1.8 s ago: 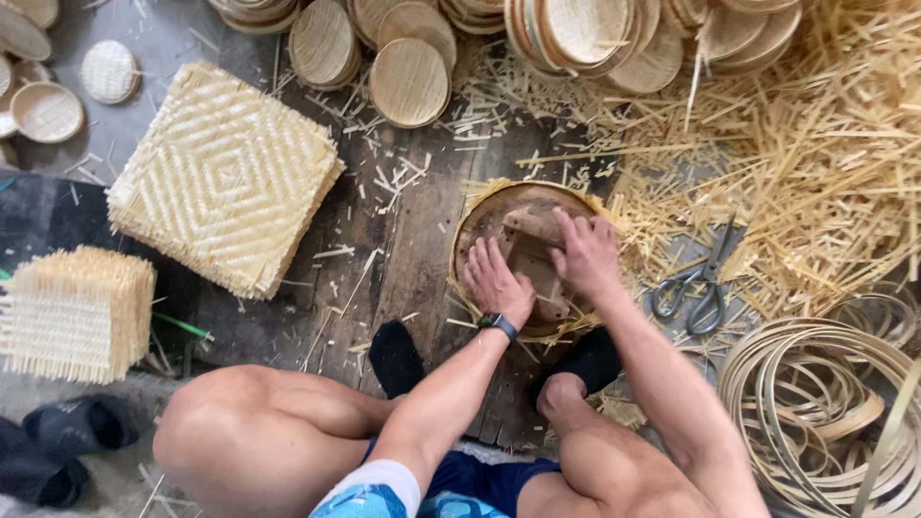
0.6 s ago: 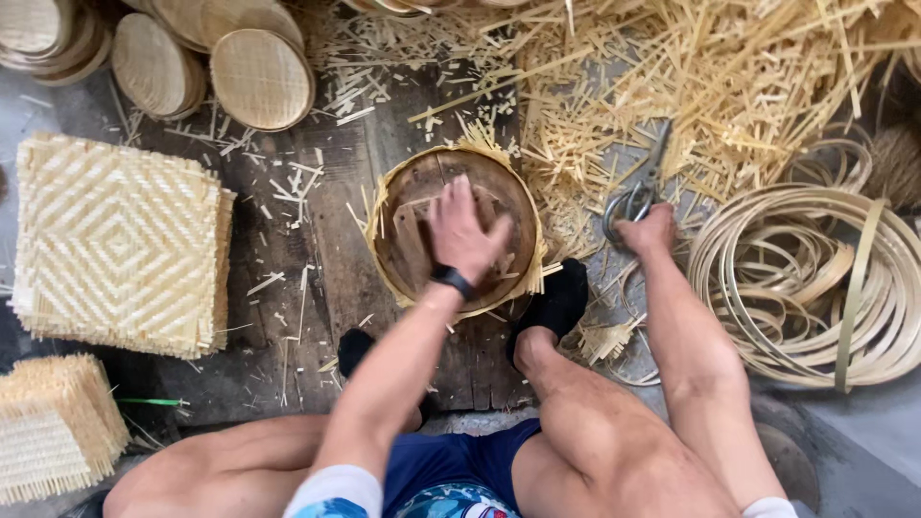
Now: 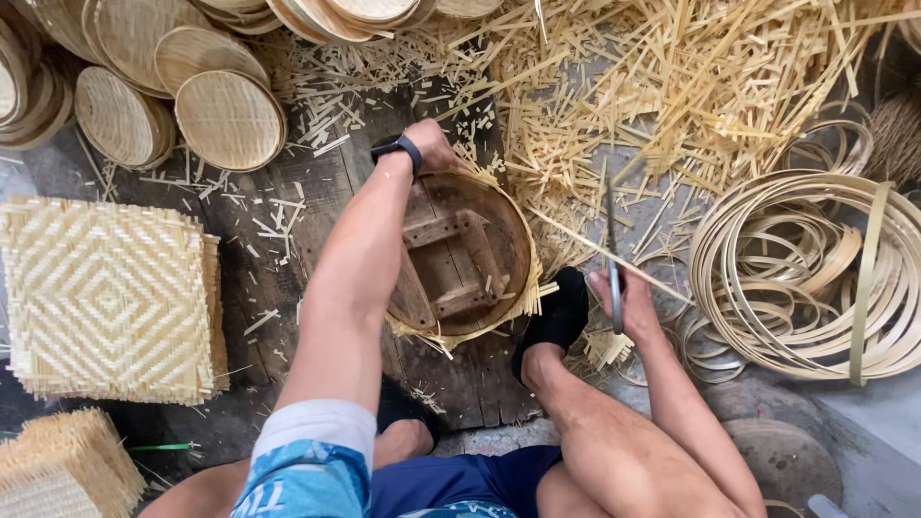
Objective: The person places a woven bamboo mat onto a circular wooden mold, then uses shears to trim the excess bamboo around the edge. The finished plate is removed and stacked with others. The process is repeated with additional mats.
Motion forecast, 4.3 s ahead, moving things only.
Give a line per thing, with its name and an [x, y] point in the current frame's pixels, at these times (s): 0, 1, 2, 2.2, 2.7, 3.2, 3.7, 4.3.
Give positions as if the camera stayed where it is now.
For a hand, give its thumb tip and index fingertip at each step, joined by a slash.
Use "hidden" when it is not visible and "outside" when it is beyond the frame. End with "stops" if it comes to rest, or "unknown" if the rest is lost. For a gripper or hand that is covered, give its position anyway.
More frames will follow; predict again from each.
round wooden mold: [452, 256] [452, 254] [445, 250] [429, 247] [433, 252] [437, 252] [437, 257] [445, 260]
large metal shears: [612, 259] [541, 217] [530, 204] [532, 205] [535, 212] [538, 213] [531, 210] [520, 199]
round woven bamboo plate: [452, 256] [450, 254] [444, 250] [427, 248] [433, 252] [437, 252] [437, 257] [445, 260]
left hand: [455, 166]/[443, 161] [501, 264]/[459, 214] [468, 307]/[491, 246] [482, 260]/[437, 219] [487, 275]/[445, 233] [483, 292]/[449, 236] [471, 311]/[459, 247] [456, 320]/[468, 261]
right hand: [590, 275]/[603, 274] [554, 235]/[580, 222] [548, 215]/[565, 208] [545, 210]/[566, 203] [559, 214]/[560, 196] [555, 218]/[570, 205] [547, 225]/[561, 196] [542, 219]/[553, 193]

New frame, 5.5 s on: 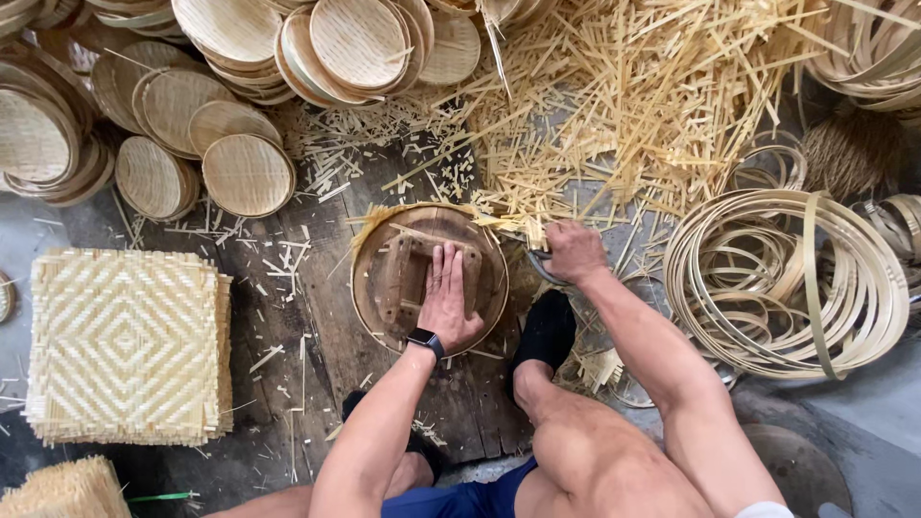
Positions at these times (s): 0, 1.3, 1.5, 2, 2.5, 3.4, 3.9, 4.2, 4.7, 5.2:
round wooden mold: [430, 281] [427, 274] [431, 272] [431, 272] [428, 274] [435, 267] [435, 267] [435, 267] [442, 249] [442, 248]
large metal shears: [530, 239] [514, 229] [517, 229] [514, 225] [509, 226] [588, 191] stops
round woven bamboo plate: [430, 281] [427, 273] [430, 271] [430, 271] [427, 274] [439, 268] [433, 268] [433, 266] [444, 250] [444, 248]
left hand: [475, 315]/[454, 251] [485, 290]/[441, 253] [487, 299]/[448, 255] [478, 314]/[452, 259] [463, 330]/[454, 272] [482, 202]/[477, 197] [449, 190]/[437, 194] [384, 215]/[377, 212] [380, 291]/[378, 291] [427, 322]/[420, 322]
right hand: [550, 248]/[555, 239] [542, 236]/[551, 242] [549, 233]/[552, 225] [546, 240]/[547, 222] [530, 247]/[553, 228] [511, 264]/[512, 266] [506, 276]/[512, 277] [502, 284]/[506, 279] [513, 270]/[517, 267] [513, 276]/[518, 277]

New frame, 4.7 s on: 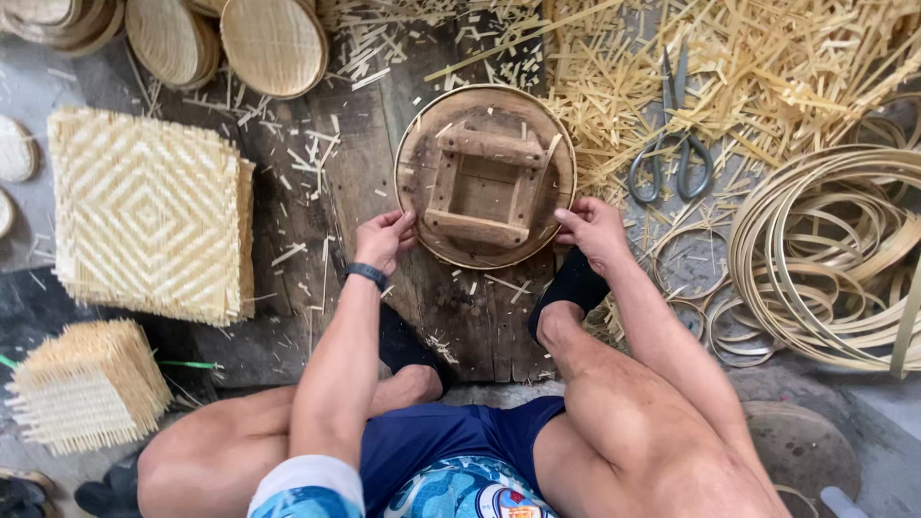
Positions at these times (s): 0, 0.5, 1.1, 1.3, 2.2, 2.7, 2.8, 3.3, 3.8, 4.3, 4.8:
round wooden mold: [485, 177] [485, 175] [464, 180] [479, 176] [554, 217] [498, 187] [502, 189] [443, 177] stops
round woven bamboo plate: [485, 177] [485, 175] [437, 165] [470, 151] hidden hidden hidden hidden hidden hidden hidden
square woven bamboo mat: [147, 216] [147, 216] [147, 216] [147, 216] [147, 216] [147, 216] [150, 237] [79, 220] outside outside [170, 243]
left hand: [409, 213]/[407, 212] [455, 253]/[447, 251] [441, 252]/[415, 238] [442, 251]/[414, 206] [403, 104]/[348, 69] [269, 262]/[227, 258] [257, 267]/[223, 264] [105, 272]/[109, 269] outside [106, 320]/[114, 324] [293, 274]/[248, 265]
right hand: [559, 212]/[563, 209] [557, 218]/[562, 219] [469, 234]/[478, 186] [476, 215]/[470, 195] [612, 216]/[586, 195] [602, 187]/[566, 173] [597, 192]/[567, 177] [536, 216]/[528, 226] [543, 218]/[534, 224] stops

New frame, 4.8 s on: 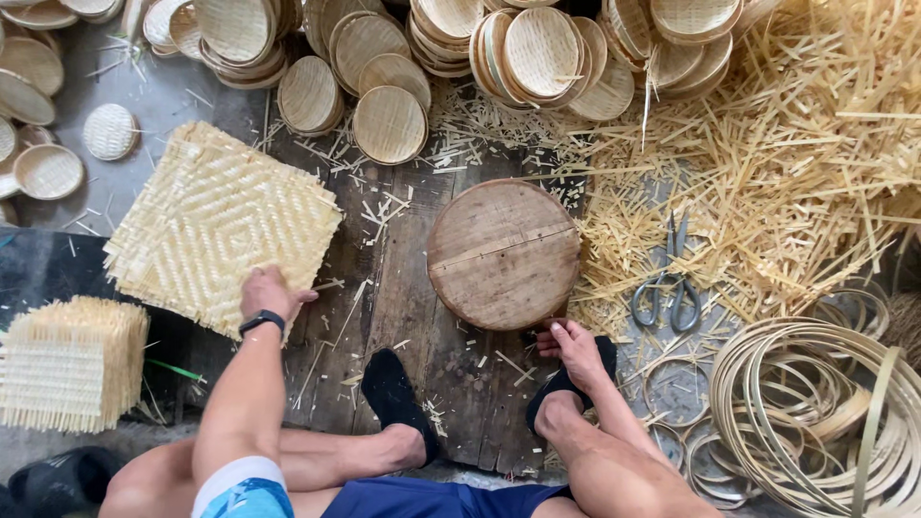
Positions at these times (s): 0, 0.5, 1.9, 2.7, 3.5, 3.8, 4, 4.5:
square woven bamboo mat: [233, 230] [233, 233] [464, 189] [501, 260] [550, 290] [511, 262] [504, 270] [504, 267]
thin bamboo hoop: [873, 436] [873, 436] [873, 436] [873, 436] [873, 436] [873, 436] [873, 436] [916, 453]
left hand: [317, 297]/[278, 275] [309, 295]/[271, 261] [423, 298]/[442, 277] [426, 264]/[416, 265] [508, 344]/[513, 333] [435, 281]/[426, 284] [430, 272]/[421, 262] [444, 271]/[418, 243]
right hand: [556, 325]/[547, 324] [555, 325]/[545, 325] [606, 295]/[573, 291] [570, 308]/[579, 309] [498, 321]/[506, 278] [498, 325]/[504, 283] [498, 330]/[503, 287] [897, 482]/outside

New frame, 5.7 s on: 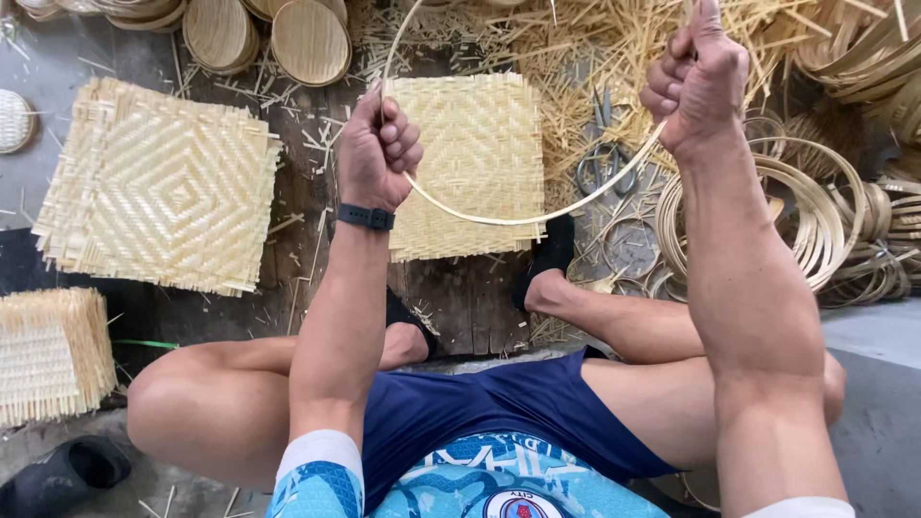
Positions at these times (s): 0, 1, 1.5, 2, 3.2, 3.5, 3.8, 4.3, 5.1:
square woven bamboo mat: [463, 165] [463, 165] [463, 165] [463, 165] [463, 165] [446, 163] [450, 168] [450, 187] [440, 202]
thin bamboo hoop: [532, 86] [434, 143] [428, 144] [426, 146] [442, 168] [445, 160] [446, 151] [443, 162] [444, 184]
left hand: [371, 84]/[384, 114] [360, 161]/[351, 154] [358, 167]/[349, 159] [358, 172]/[352, 166] [376, 182]/[364, 175] [434, 98]/[426, 80] [430, 95]/[430, 92] [428, 97]/[427, 116] [440, 103]/[429, 117]
right hand: outside/[686, 49] [515, 142]/[517, 126] [506, 143]/[509, 136] [502, 144]/[506, 139] [511, 155]/[522, 145] [421, 247]/[410, 203] [422, 242]/[411, 202] [447, 97]/[448, 100] [492, 119]/[487, 143]

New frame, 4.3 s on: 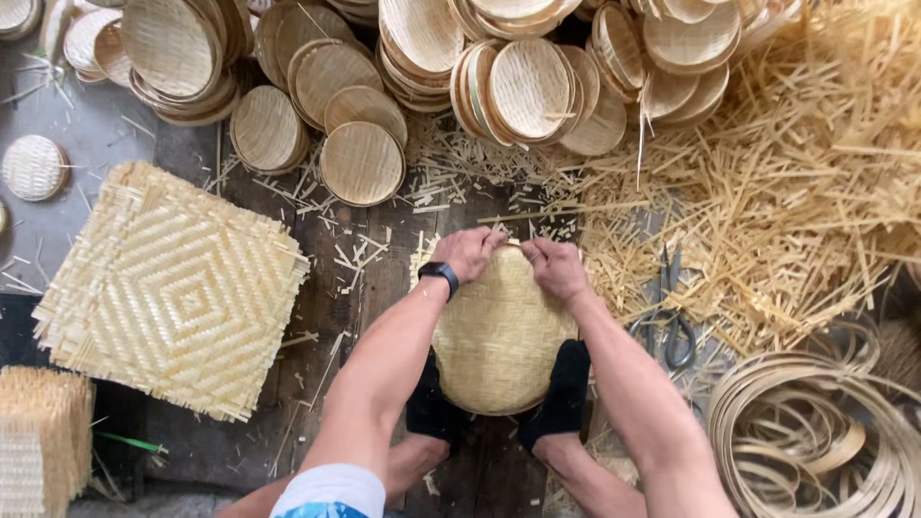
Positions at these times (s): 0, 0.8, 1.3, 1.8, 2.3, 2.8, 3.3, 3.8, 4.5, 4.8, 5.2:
round wooden mold: hidden hidden hidden hidden hidden hidden [502, 338] [490, 344] [479, 355] [475, 355] [485, 357]
large metal shears: [668, 314] [668, 314] [668, 314] [668, 314] [668, 314] [668, 314] [668, 314] [668, 314] [668, 314] [640, 332] [629, 387]
square woven bamboo mat: [501, 325] [488, 322] [501, 331] [483, 314] [485, 318] [481, 340] [499, 329] [490, 339] [481, 352] [477, 350] [487, 353]
thin bamboo hoop: [502, 328] [490, 327] [509, 337] [491, 321] [486, 334] [481, 346] [501, 342] [489, 346] [479, 357] [474, 356] [485, 359]
left hand: [501, 234]/[494, 245] [512, 230]/[495, 233] [477, 216]/[467, 196] [433, 242]/[428, 266] [411, 297]/[393, 285] [387, 306]/[403, 311] [390, 299]/[436, 308] [485, 355]/[432, 333] [429, 281]/[420, 286] [429, 285]/[420, 290] [431, 282]/[413, 277]
right hand: [523, 242]/[522, 240] [565, 260]/[553, 277] [499, 232]/[503, 240] [477, 238]/[497, 245] [671, 383]/[680, 379] [572, 351]/[562, 354] [615, 345]/[581, 347] [512, 341]/[519, 299] [633, 357]/[648, 352] [621, 366]/[650, 355] [604, 404]/[624, 404]

